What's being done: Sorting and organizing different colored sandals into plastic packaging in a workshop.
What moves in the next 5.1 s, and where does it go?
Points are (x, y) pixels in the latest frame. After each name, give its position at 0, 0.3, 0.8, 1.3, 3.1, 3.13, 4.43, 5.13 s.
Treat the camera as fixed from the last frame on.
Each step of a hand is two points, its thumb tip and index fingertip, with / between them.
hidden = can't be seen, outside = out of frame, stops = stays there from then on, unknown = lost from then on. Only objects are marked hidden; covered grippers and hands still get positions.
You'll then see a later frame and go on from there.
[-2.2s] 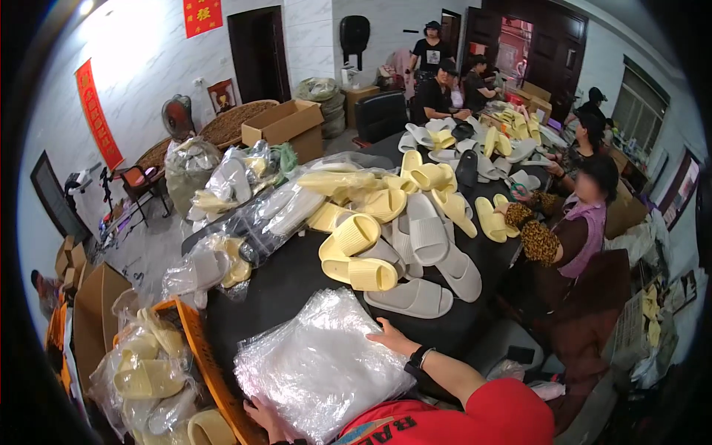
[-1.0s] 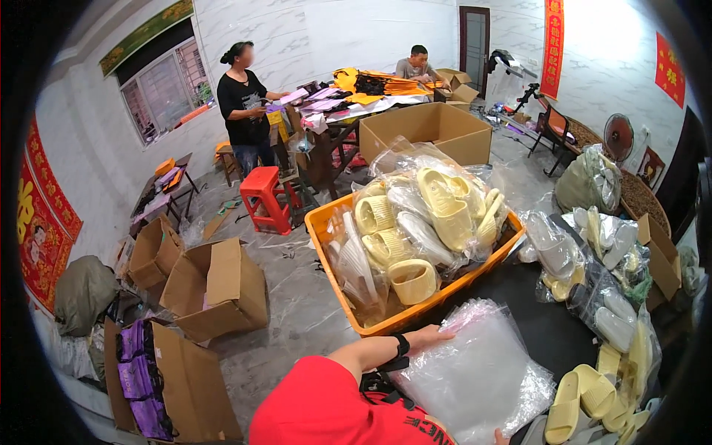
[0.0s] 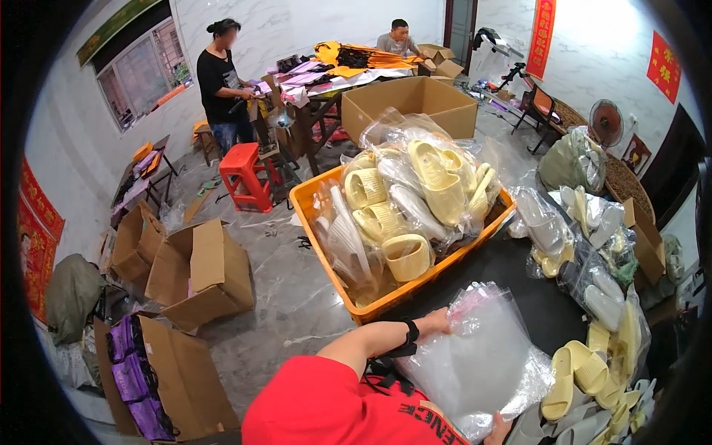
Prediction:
pair of yellow sandals: (407, 257) (407, 257) (407, 257) (407, 257) (398, 216) (401, 219) (482, 344) (474, 347)
single clear plastic bag: (407, 259) (407, 259) (407, 259) (407, 259) (396, 220) (398, 222) (480, 346) (470, 350)
left hand: (450, 331)/(450, 315) (452, 330)/(450, 311) (434, 334)/(426, 308) (433, 337)/(429, 314) (397, 177)/(397, 168) (394, 173)/(395, 164) (532, 290)/(539, 277) (451, 313)/(453, 295)
right hand: (494, 414)/(507, 405) (496, 414)/(509, 409) (496, 406)/(514, 405) (449, 403)/(475, 389) (451, 396)/(463, 390) (452, 396)/(464, 390) (457, 367)/(463, 355) (476, 407)/(496, 411)

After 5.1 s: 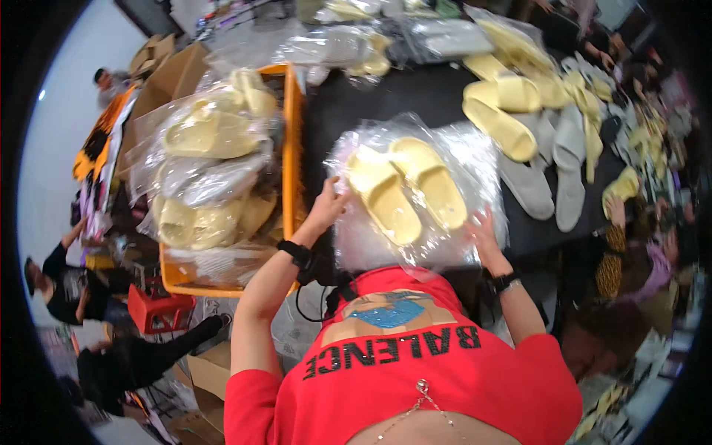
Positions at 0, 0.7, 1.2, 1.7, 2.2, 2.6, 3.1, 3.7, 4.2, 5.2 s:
pair of yellow sandals: (406, 189) (408, 172) (408, 171) (404, 169) (400, 170) (399, 169) (399, 182) (415, 176) (411, 165) (431, 184)
single clear plastic bag: (406, 195) (404, 182) (407, 180) (403, 177) (398, 179) (390, 180) (390, 189) (406, 184) (400, 171) (423, 187)
left hand: (354, 194)/(339, 180) (378, 167)/(368, 146) (405, 259)/(415, 235) (400, 241)/(403, 206) (398, 240)/(404, 221) (393, 240)/(393, 208) (378, 215)/(374, 194) (405, 187)/(408, 177) (390, 174)/(389, 170) (440, 199)/(437, 187)
right hand: (468, 225)/(486, 207) (442, 249)/(443, 241) (435, 223)/(436, 216) (418, 214)/(414, 208) (408, 217)/(406, 211) (406, 227)/(400, 219) (387, 273)/(381, 269) (415, 244)/(406, 227) (473, 180)/(473, 172) (485, 203)/(484, 196)

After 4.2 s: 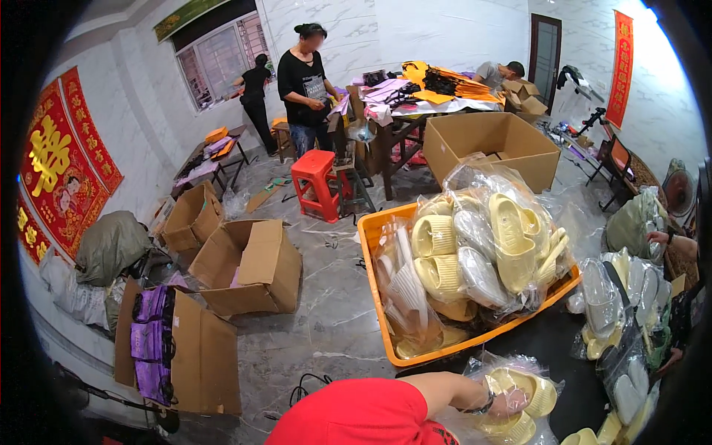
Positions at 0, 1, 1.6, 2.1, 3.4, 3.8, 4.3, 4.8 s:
stack of clear plastic bags: (512, 421) (512, 421) (512, 421) (512, 421) (512, 421) outside (503, 442) (494, 443)
pair of yellow sandals: (514, 405) (500, 430) (488, 427) (478, 407) (564, 317) (577, 359) (502, 442) (541, 389)
single clear plastic bag: (506, 398) (495, 424) (483, 422) (463, 405) hidden hidden hidden hidden
left hand: (505, 395)/(508, 393) (491, 444)/(501, 438) (480, 437)/(486, 433) (474, 413)/(482, 409) (547, 298)/(556, 303) (575, 336)/(580, 337) (498, 444)/(504, 443) (535, 390)/(541, 388)

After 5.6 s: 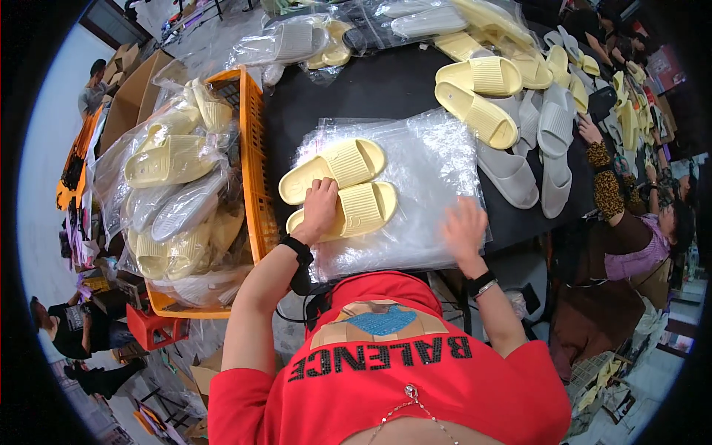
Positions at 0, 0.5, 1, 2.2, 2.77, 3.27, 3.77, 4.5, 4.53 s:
pair of yellow sandals: (337, 190) (403, 174) (310, 147) (353, 198) (378, 210) (422, 189) (561, 112) (589, 132) (589, 132)
left hand: (333, 198)/(333, 189) (401, 178)/(403, 170) (306, 151)/(306, 144) (344, 206)/(350, 198) (367, 216)/(372, 208) (358, 213)/(349, 193) (362, 223)/(353, 202) (354, 213)/(343, 196) (349, 210)/(336, 193)
right hand: (441, 226)/(448, 211) (410, 246)/(420, 220) (409, 244)/(422, 213) (398, 217)/(401, 198) (418, 205)/(420, 183) (451, 198)/(450, 179) (586, 153)/(590, 142) (472, 188)/(472, 165) (462, 196)/(462, 173)

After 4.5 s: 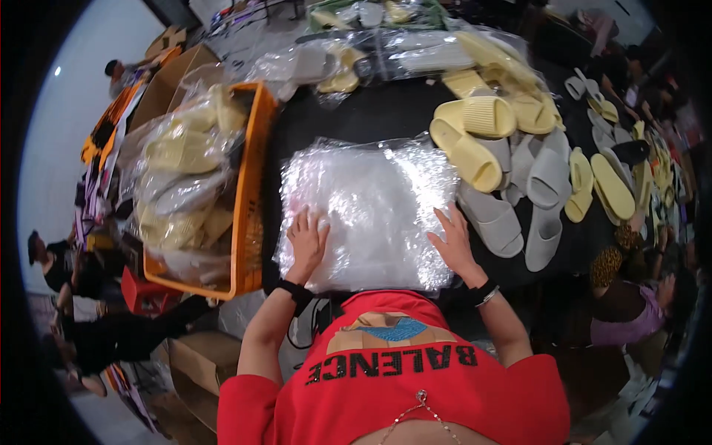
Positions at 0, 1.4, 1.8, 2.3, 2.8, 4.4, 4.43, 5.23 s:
left hand: (326, 229)/(317, 211) (390, 186)/(383, 167) (381, 178)/(369, 167) (411, 178)/(412, 159) (375, 173)/(373, 152) (342, 186)/(342, 163) (340, 188)/(340, 165) (307, 234)/(284, 210)
right hand: (433, 235)/(437, 212) (439, 237)/(457, 229) (432, 234)/(450, 221) (430, 234)/(457, 219) (429, 224)/(446, 199) (404, 254)/(409, 228) (404, 255)/(410, 228) (420, 260)/(445, 231)

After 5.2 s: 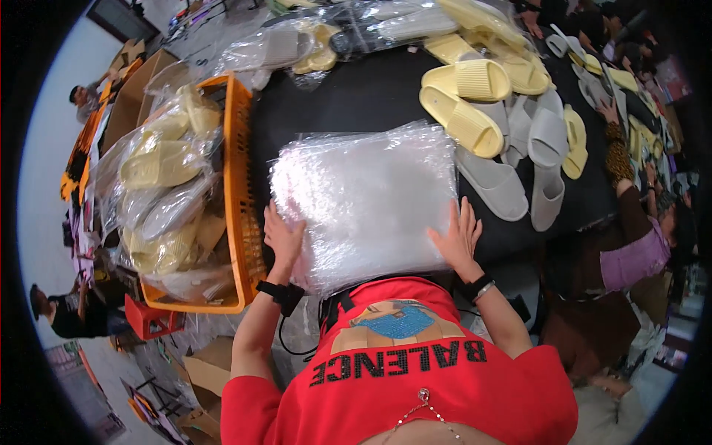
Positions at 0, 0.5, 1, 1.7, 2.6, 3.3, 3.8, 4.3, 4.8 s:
bagged pair of gray sandals: (165, 208) (165, 208) (177, 204) (116, 253) (379, 208) (378, 204) (377, 204) (376, 204) (386, 208)
left hand: (308, 225)/(279, 204) (336, 268)/(333, 236) (158, 221)/(150, 222) (114, 300)/(88, 271) (318, 211)/(307, 193) (321, 215)/(325, 209) (328, 201)/(336, 206) (327, 224)/(336, 218) (373, 214)/(382, 203)
right hand: (431, 234)/(453, 202) (406, 264)/(407, 227) unknown

